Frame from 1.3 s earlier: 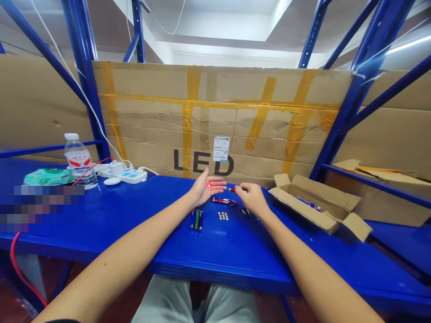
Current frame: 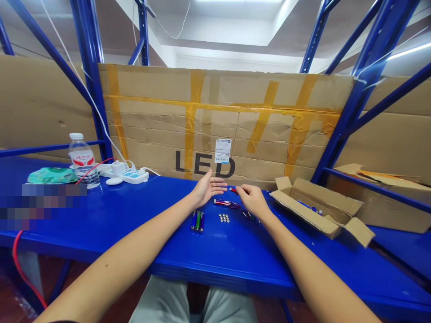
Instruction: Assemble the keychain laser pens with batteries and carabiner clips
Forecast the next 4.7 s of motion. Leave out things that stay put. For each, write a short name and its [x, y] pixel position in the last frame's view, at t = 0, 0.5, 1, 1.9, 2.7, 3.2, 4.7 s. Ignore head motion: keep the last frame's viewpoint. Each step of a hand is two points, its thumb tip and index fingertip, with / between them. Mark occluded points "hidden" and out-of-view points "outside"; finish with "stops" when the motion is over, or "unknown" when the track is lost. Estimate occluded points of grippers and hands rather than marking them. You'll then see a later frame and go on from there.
red keychain laser pen: [234, 189] [228, 188] [229, 188] [224, 201] stops
blue laser pen barrel: [202, 222] [202, 222] [202, 222] [202, 222] [202, 222] [202, 230] [241, 191]
left hand: [213, 169]/[225, 181] [227, 189]/[227, 189] [223, 188]/[223, 188] [219, 196]/[219, 198] [204, 213]/[204, 213] [210, 208]/[206, 207] [218, 210]/[223, 216]
right hand: [236, 187]/[238, 198] [230, 192]/[229, 192] [234, 195]/[233, 189] [232, 200]/[232, 203] [208, 225]/[199, 226] [201, 229]/[209, 229] [241, 197]/[241, 189]

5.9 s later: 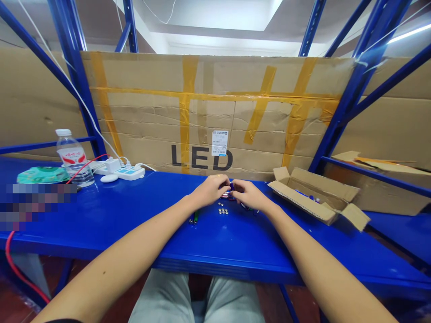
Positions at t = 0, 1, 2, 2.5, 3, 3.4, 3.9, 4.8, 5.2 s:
silver button battery: [220, 205] [220, 204] [229, 186] hidden hidden hidden hidden hidden hidden
silver button battery: [222, 205] [222, 205] [222, 205] [222, 203] [229, 187] hidden hidden hidden hidden
left hand: [229, 187]/[229, 188] [219, 202]/[220, 203] [227, 188]/[231, 188] [220, 204]/[223, 206] [227, 189]/[231, 190] [210, 199]/[212, 198] [225, 187]/[228, 187] stops

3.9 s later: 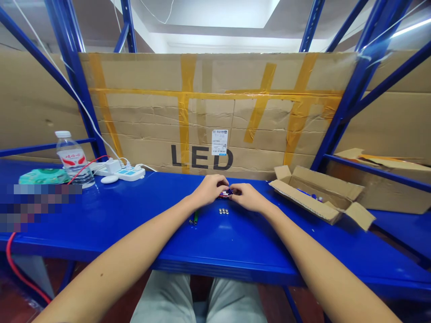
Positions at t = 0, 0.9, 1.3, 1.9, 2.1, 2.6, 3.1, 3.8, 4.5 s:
right hand: [231, 196]/[229, 197] [231, 187]/[233, 190] [231, 192]/[232, 186] [232, 185]/[231, 192] [230, 190]/[232, 187] [229, 187]/[232, 192] [230, 190]/[234, 185] [233, 187]/[229, 183] [232, 188]/[235, 190]

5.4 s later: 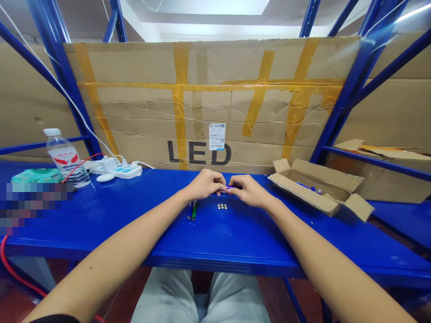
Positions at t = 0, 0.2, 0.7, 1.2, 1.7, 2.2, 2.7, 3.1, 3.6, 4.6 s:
blue laser pen barrel: [230, 188] [230, 188] [233, 187] [230, 187] [232, 190] [233, 186] [231, 176] [229, 181] [226, 178] [223, 176]
end cap with carabiner clip: hidden hidden hidden hidden hidden hidden [244, 199] [244, 199] [242, 198] [230, 181]
left hand: [225, 188]/[225, 189] [225, 188]/[225, 190] [224, 185]/[227, 189] [224, 185]/[227, 190] [229, 188]/[230, 192] [228, 186]/[230, 187] [230, 183]/[232, 176] [231, 194]/[232, 174] [231, 189]/[229, 168] [224, 178]/[228, 174]
right hand: [227, 189]/[231, 192] [227, 189]/[230, 193] [227, 190]/[229, 187] [228, 188]/[232, 188] [230, 187]/[236, 188] [231, 185]/[229, 182] [231, 176]/[230, 175] [232, 174]/[231, 172] [242, 201]/[243, 198] [232, 178]/[229, 166]

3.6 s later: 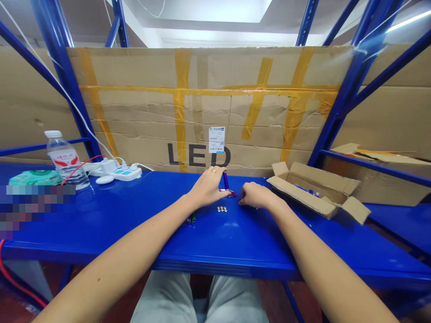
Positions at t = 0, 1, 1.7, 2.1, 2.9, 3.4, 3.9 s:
end cap with carabiner clip: [242, 201] [230, 184] [231, 184] [230, 183] hidden hidden hidden
left hand: [231, 192]/[228, 171] [224, 180]/[228, 177] [228, 182]/[229, 179] [225, 180]/[226, 176] [226, 173]/[220, 183] [195, 157]/[213, 166] [199, 159]/[216, 167]
right hand: [241, 204]/[242, 201] [232, 180]/[228, 168] [229, 180]/[226, 176] [230, 181]/[225, 176] [224, 182]/[225, 188] [227, 181]/[223, 185] [232, 177]/[229, 183]

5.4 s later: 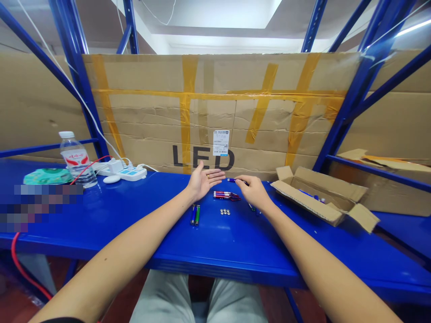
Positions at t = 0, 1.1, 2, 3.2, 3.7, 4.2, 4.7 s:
blue laser pen barrel: [232, 180] [234, 180] [238, 180] [239, 178] [229, 181] [226, 185] [224, 191]
left hand: [202, 160]/[221, 168] [201, 160]/[221, 168] [202, 160]/[221, 169] [209, 160]/[220, 171] [225, 183]/[227, 182] [221, 183]/[222, 185] [219, 190]/[219, 192]
right hand: [237, 180]/[230, 182] [239, 179]/[233, 182] [242, 180]/[238, 183] [242, 177]/[239, 182] [233, 184]/[232, 176] [236, 185]/[232, 185] [231, 191]/[230, 194]

